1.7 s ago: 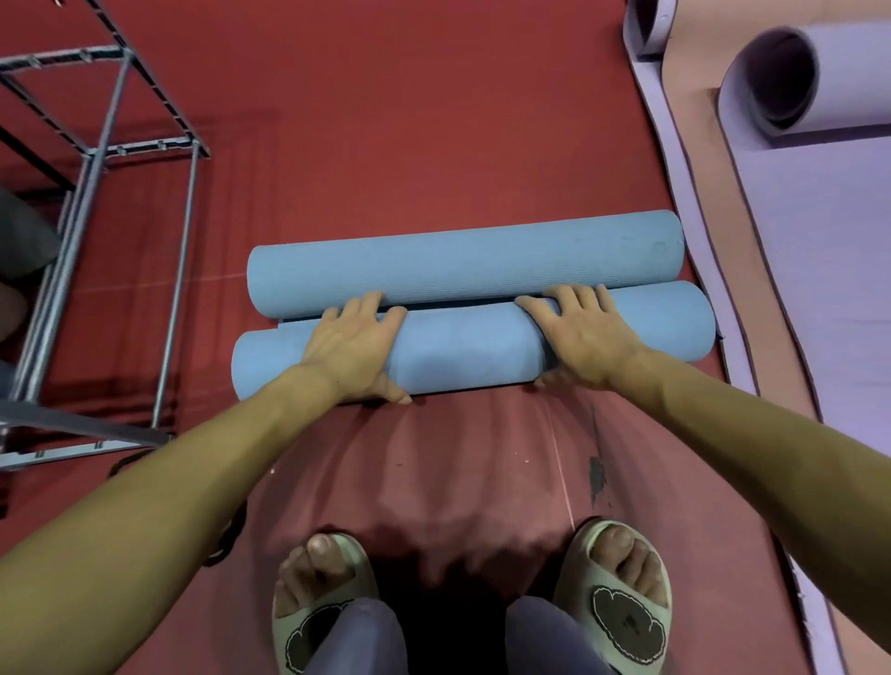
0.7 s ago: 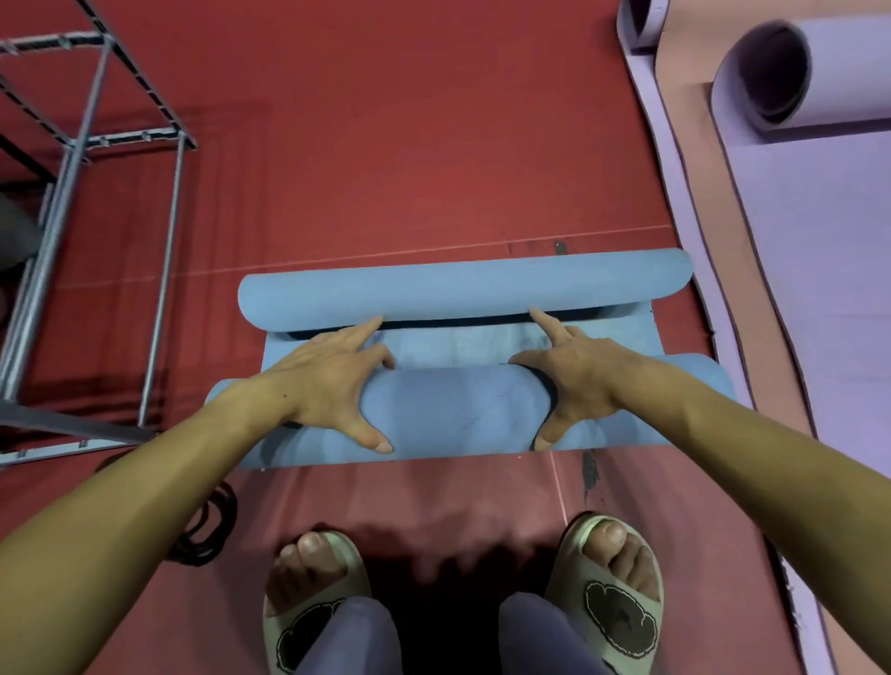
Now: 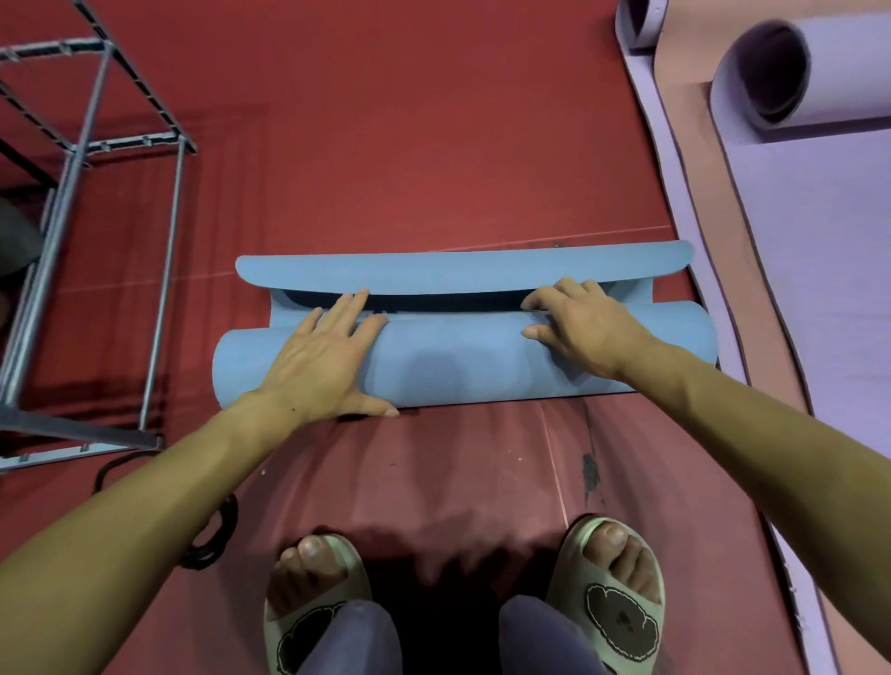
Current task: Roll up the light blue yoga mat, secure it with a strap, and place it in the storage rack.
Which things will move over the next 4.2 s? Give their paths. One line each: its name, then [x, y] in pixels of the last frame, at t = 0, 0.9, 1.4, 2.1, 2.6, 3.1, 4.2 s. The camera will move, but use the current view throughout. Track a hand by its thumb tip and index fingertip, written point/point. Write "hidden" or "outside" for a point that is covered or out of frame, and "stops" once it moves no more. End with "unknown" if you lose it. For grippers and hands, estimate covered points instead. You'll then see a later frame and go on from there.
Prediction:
light blue yoga mat: [464, 348] [461, 331] [468, 380] [468, 391] [467, 361] [468, 348] [476, 357]
left hand: [407, 414]/[384, 314] [388, 398]/[373, 299] [384, 430]/[391, 359] [381, 415]/[386, 350] [376, 339]/[388, 321] [418, 377]/[384, 316] [440, 385]/[425, 340]
right hand: [520, 330]/[528, 312] [533, 401]/[534, 292] [561, 436]/[549, 346] [560, 421]/[555, 352] [550, 346]/[558, 314] [556, 314]/[562, 303] [516, 403]/[533, 317]

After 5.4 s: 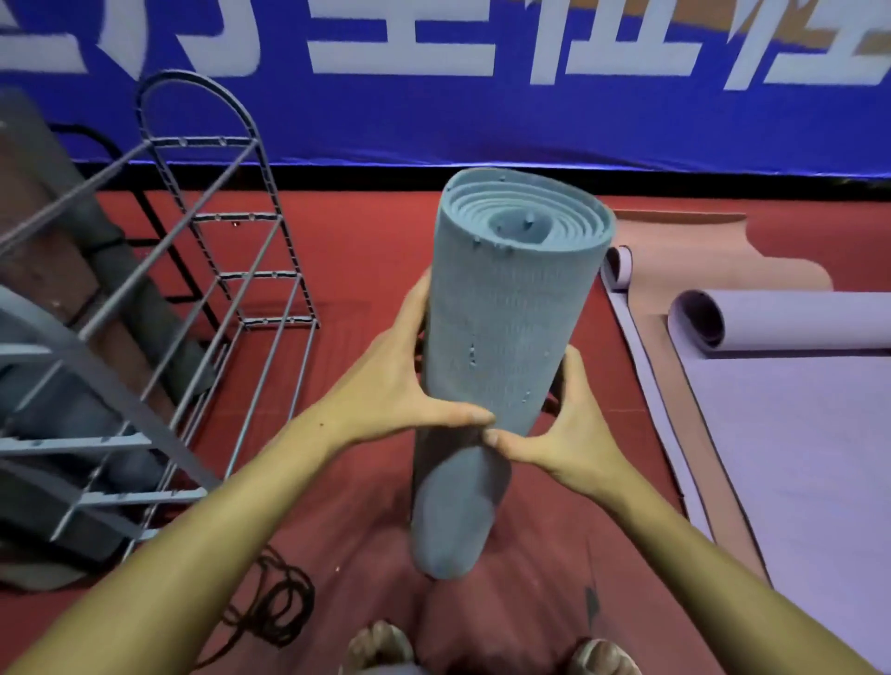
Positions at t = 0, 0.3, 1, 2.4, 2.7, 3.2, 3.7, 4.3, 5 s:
light blue yoga mat: [480, 376] [461, 387] [442, 431] [75, 541] [89, 523] [217, 503] [457, 463] [474, 446] [476, 439]
black elastic strap: hidden hidden hidden [211, 627] [199, 608] outside [524, 211] [595, 222] [526, 308]
left hand: [485, 416]/[446, 272] [457, 404]/[394, 220] [409, 338]/[378, 243] [235, 639]/[220, 623] [206, 620]/[202, 619] [6, 464]/outside [484, 295]/[467, 305] [527, 434]/[476, 348] [515, 395]/[458, 348]
right hand: [488, 438]/[533, 346] [465, 427]/[524, 271] [422, 401]/[417, 243] outside outside outside/[20, 421] [373, 461]/[501, 143] [539, 379]/[598, 141] [567, 307]/[539, 279]

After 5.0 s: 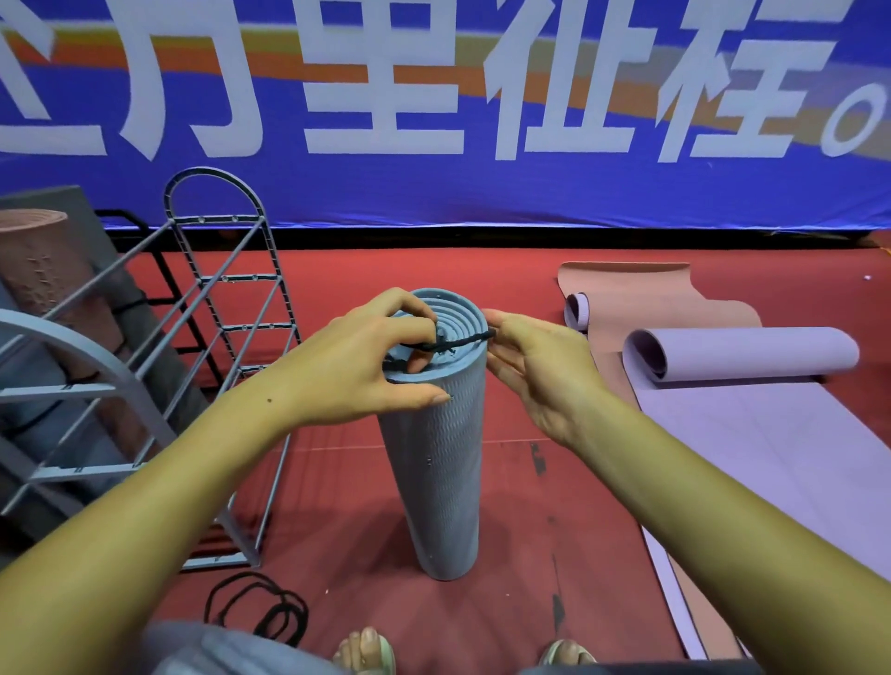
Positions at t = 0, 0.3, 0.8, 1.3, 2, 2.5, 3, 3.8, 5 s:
light blue yoga mat: [439, 443] [441, 442] [437, 441] [445, 426] [445, 426] [438, 417] [364, 386] outside [184, 270]
black elastic strap: [448, 344] [454, 344] [446, 339] [450, 344] [447, 454] [409, 437] [409, 437] outside [191, 293]
left hand: [450, 396]/[417, 371] [455, 392]/[422, 367] [447, 382]/[413, 352] [444, 348]/[400, 346] [422, 447]/[393, 463] [451, 399]/[404, 339] [403, 321]/[347, 244] outside [188, 224]/[135, 195]
right hand: [493, 345]/[474, 327] [483, 334]/[482, 329] [474, 341]/[477, 349] [493, 367]/[510, 368] [492, 449]/[500, 449] [470, 424]/[482, 361] [401, 436]/[465, 359] outside/[51, 39] [241, 261]/[247, 224]

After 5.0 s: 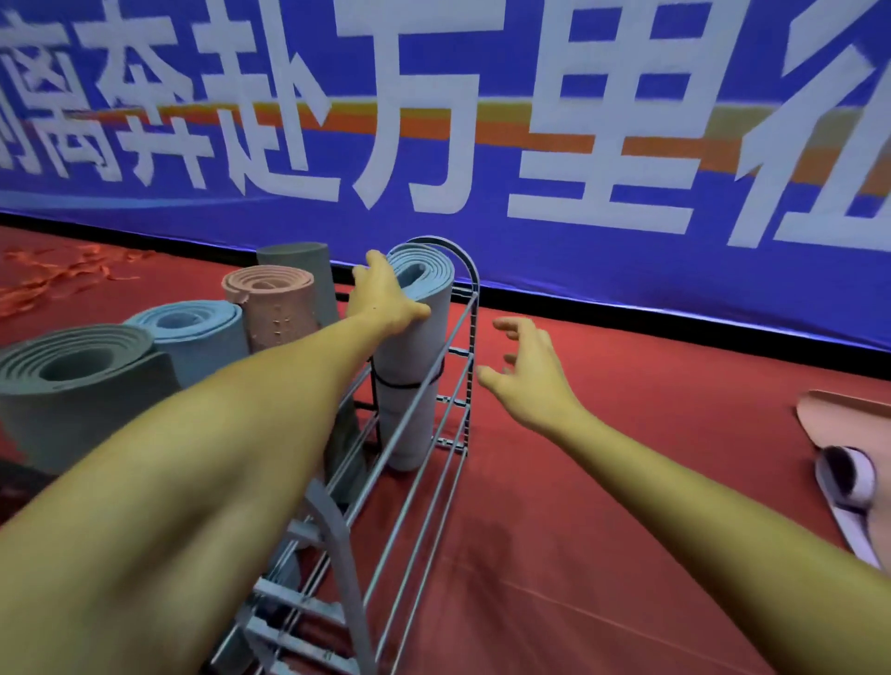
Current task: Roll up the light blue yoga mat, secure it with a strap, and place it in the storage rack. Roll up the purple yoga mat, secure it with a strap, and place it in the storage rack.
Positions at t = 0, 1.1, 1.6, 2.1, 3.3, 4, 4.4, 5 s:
light blue yoga mat: [411, 362] [450, 458] stops
black elastic strap: [406, 384] [420, 362] stops
purple yoga mat: hidden hidden hidden hidden outside outside outside [741, 669]
left hand: [427, 311]/[385, 271] [467, 336]/[464, 322] outside outside outside [572, 605]/[576, 604] [535, 610]/[531, 624] [606, 525]/[556, 494]
right hand: [481, 373]/[496, 326] [649, 449]/[658, 408] outside outside outside outside outside [740, 580]/[746, 532]

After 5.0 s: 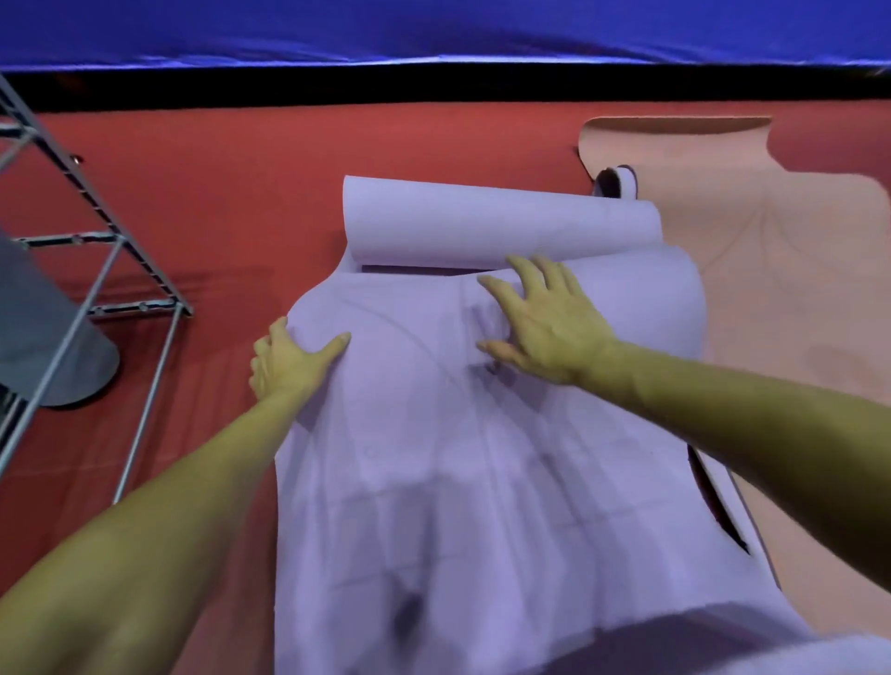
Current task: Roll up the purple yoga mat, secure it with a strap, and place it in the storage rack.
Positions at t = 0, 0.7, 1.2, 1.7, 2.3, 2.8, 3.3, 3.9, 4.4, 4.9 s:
purple yoga mat: [480, 445] [471, 420] [472, 425] [473, 396] [444, 366] [456, 414] [456, 414] [457, 424] [445, 431] [416, 425]
left hand: [349, 336]/[286, 322] [323, 344]/[297, 336] [347, 342]/[312, 342] [307, 254]/[317, 245] [365, 302]/[335, 267] [405, 382]/[404, 348] outside/[488, 649] outside outside outside
right hand: [483, 340]/[495, 280] [483, 395]/[496, 352] [487, 403]/[510, 367] [436, 309]/[449, 210] [450, 343]/[458, 296] [497, 421]/[499, 359] outside/[542, 622] outside outside outside

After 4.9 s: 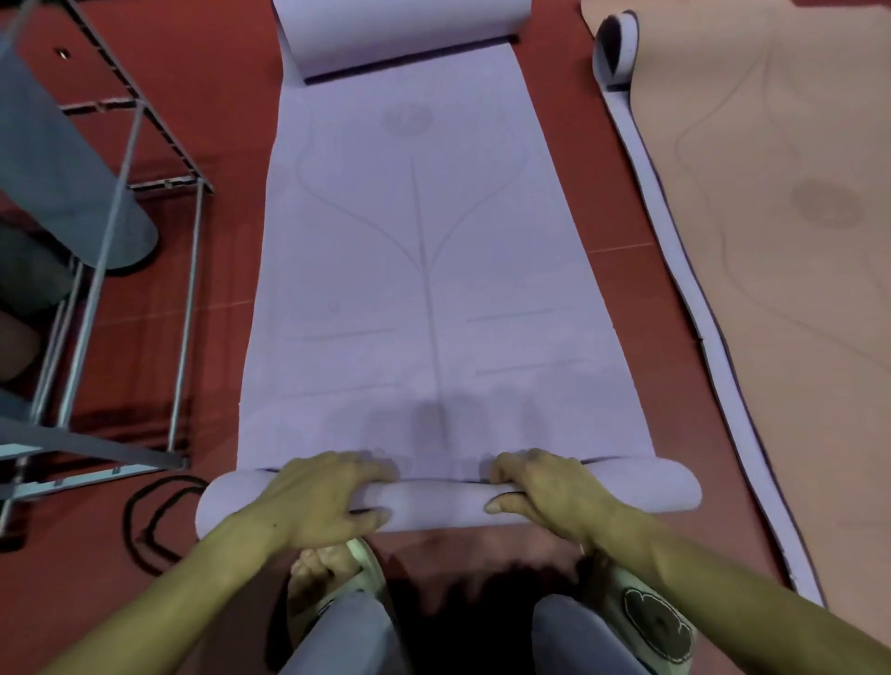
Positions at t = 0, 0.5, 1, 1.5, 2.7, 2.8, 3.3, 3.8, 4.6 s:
purple yoga mat: [429, 292] [433, 298] [434, 292] [434, 290] [436, 290] [434, 287] [429, 282] [432, 280] [431, 274]
left hand: [389, 513]/[400, 473] [414, 510]/[397, 505] [412, 494]/[383, 491] [409, 482]/[388, 469] [346, 483]/[342, 486] [340, 488]/[342, 497] [357, 481]/[358, 457] [332, 473]/[346, 455] [362, 445]/[359, 418]
right hand: [486, 508]/[496, 481] [509, 517]/[500, 501] [499, 486]/[512, 478] [517, 523]/[506, 481] [515, 486]/[517, 460] [514, 486]/[516, 462] [508, 483]/[521, 445] [505, 449]/[516, 421] [508, 445]/[518, 408]

